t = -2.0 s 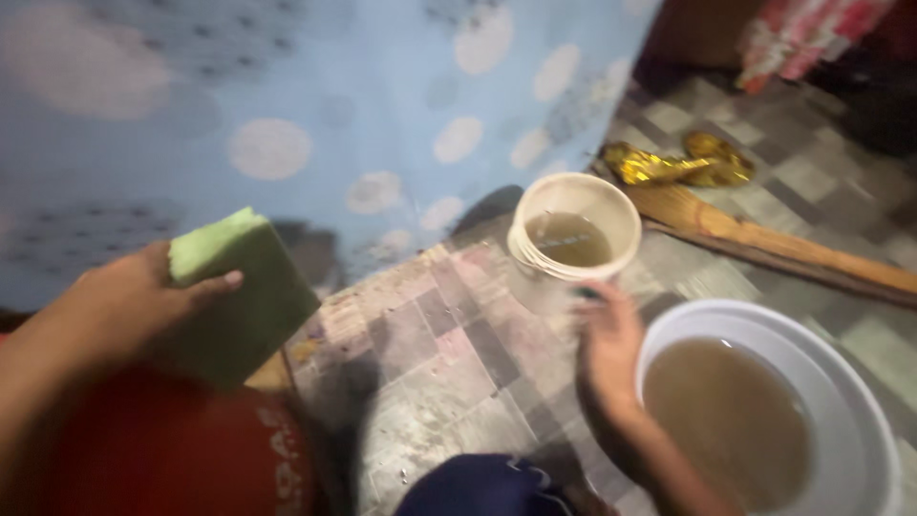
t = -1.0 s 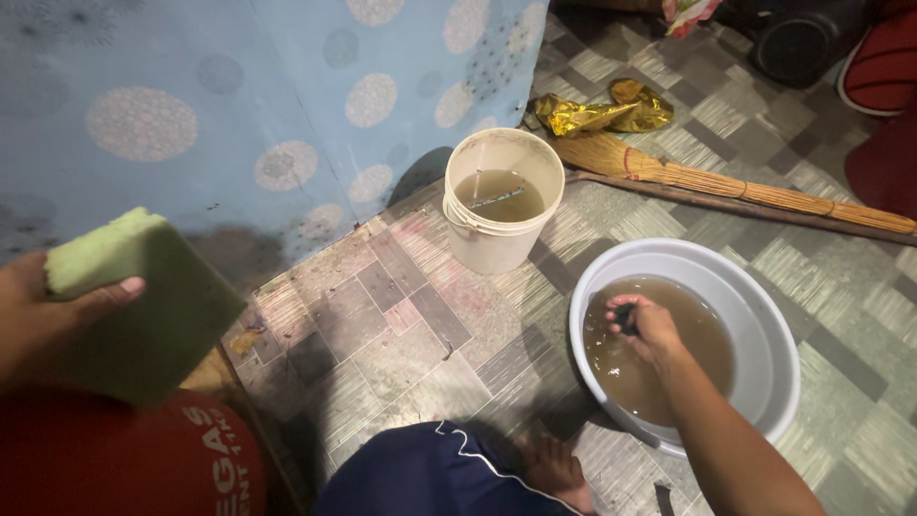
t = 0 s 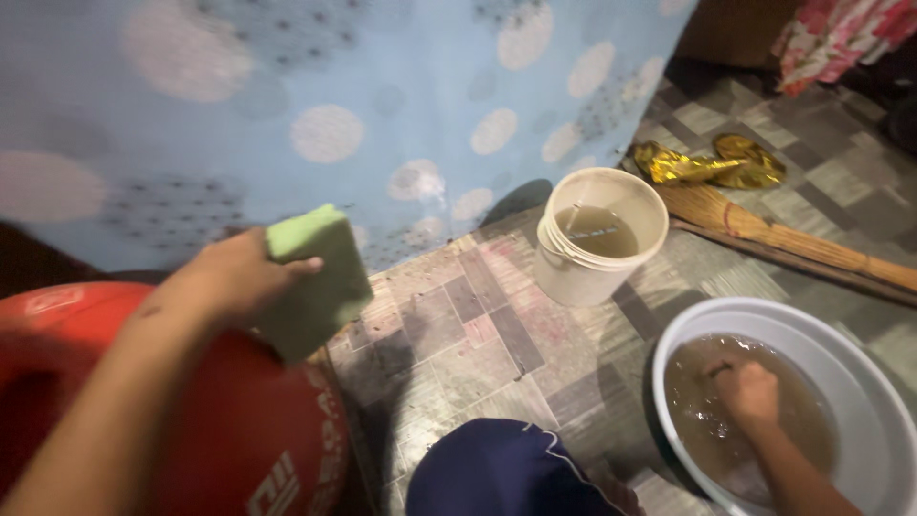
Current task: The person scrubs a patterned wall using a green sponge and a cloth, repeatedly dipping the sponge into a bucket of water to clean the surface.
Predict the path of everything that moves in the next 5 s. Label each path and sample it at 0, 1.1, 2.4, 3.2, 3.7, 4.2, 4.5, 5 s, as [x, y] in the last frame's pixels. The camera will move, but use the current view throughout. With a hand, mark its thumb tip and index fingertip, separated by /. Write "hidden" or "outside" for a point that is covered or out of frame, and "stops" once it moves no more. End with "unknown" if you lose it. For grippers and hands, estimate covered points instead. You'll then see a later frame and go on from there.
light green sponge cloth: [312, 281] [304, 389] outside hidden hidden outside outside outside
dark green scouring pad: [719, 371] [517, 237] outside outside outside outside outside outside
left hand: [312, 265]/[283, 250] [303, 417]/[236, 371] outside unknown
right hand: [722, 368]/[708, 367] [524, 236]/[519, 236] outside outside outside outside outside outside

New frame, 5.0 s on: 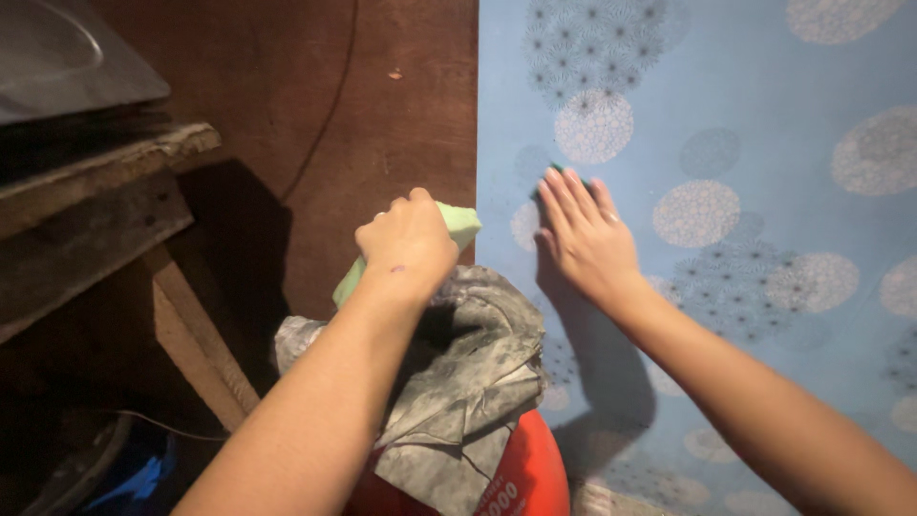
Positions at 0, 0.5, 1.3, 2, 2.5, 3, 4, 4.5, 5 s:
dark green scouring pad: [565, 186] [528, 190] [518, 23] [507, 196] [521, 212] [504, 200] [500, 205] [494, 185] [510, 182]
right hand: [540, 228]/[542, 181] [505, 217]/[499, 169] [518, 85]/[504, 39] [517, 228]/[493, 189] [513, 230]/[488, 193] [519, 240]/[496, 203] [500, 231]/[477, 198] [512, 224]/[493, 190] [524, 222]/[502, 187]

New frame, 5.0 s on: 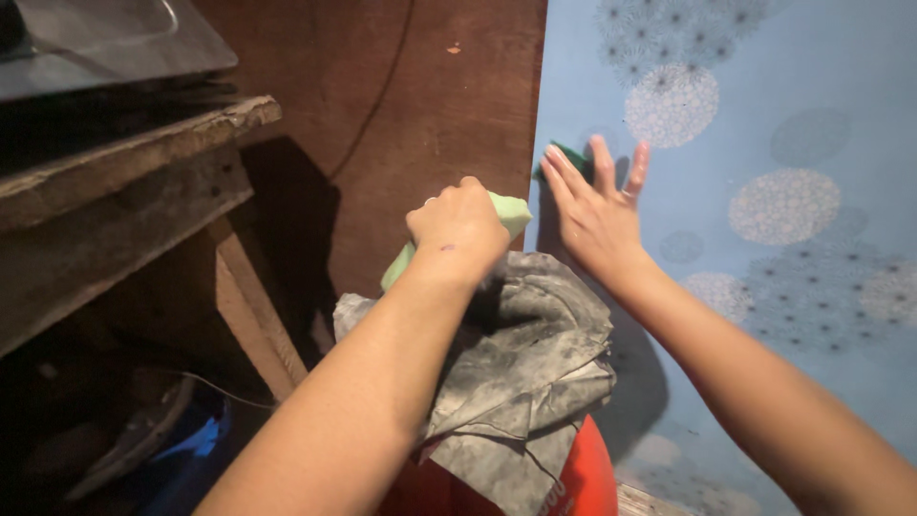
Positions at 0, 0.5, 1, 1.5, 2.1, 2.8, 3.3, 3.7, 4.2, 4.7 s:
dark green scouring pad: [569, 163] [585, 159] [597, 164] [595, 145] outside [598, 10] [620, 104] [578, 193] [565, 184] [590, 196]
right hand: [580, 207]/[560, 168] [579, 188]/[566, 150] [580, 174]/[573, 134] [575, 163]/[570, 123] [592, 72]/[581, 29] [577, 66]/[572, 14] [605, 153]/[591, 115] [579, 229]/[559, 190] stops

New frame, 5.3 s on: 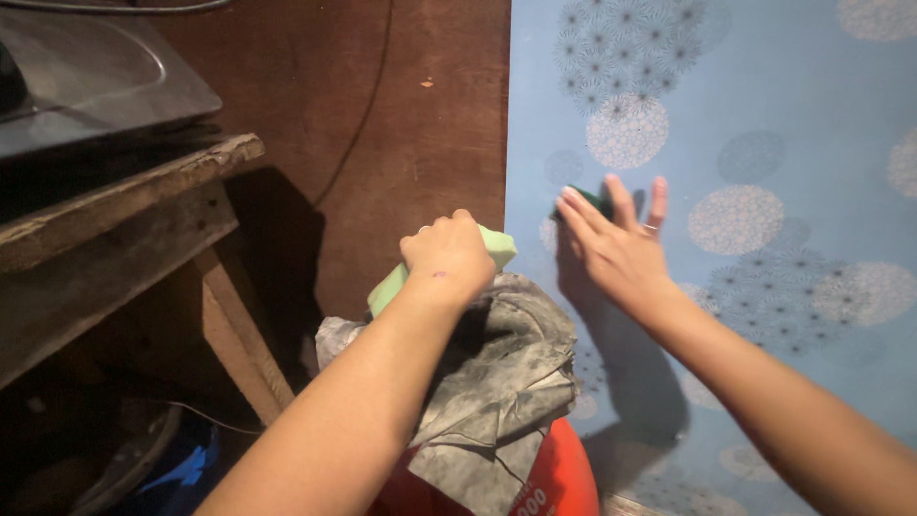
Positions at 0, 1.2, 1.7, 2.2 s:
dark green scouring pad: [585, 206] [558, 162] [541, 248] [541, 210]
right hand: [574, 234]/[561, 197] [549, 202]/[527, 167] [537, 286]/[517, 249] [549, 244]/[524, 217]

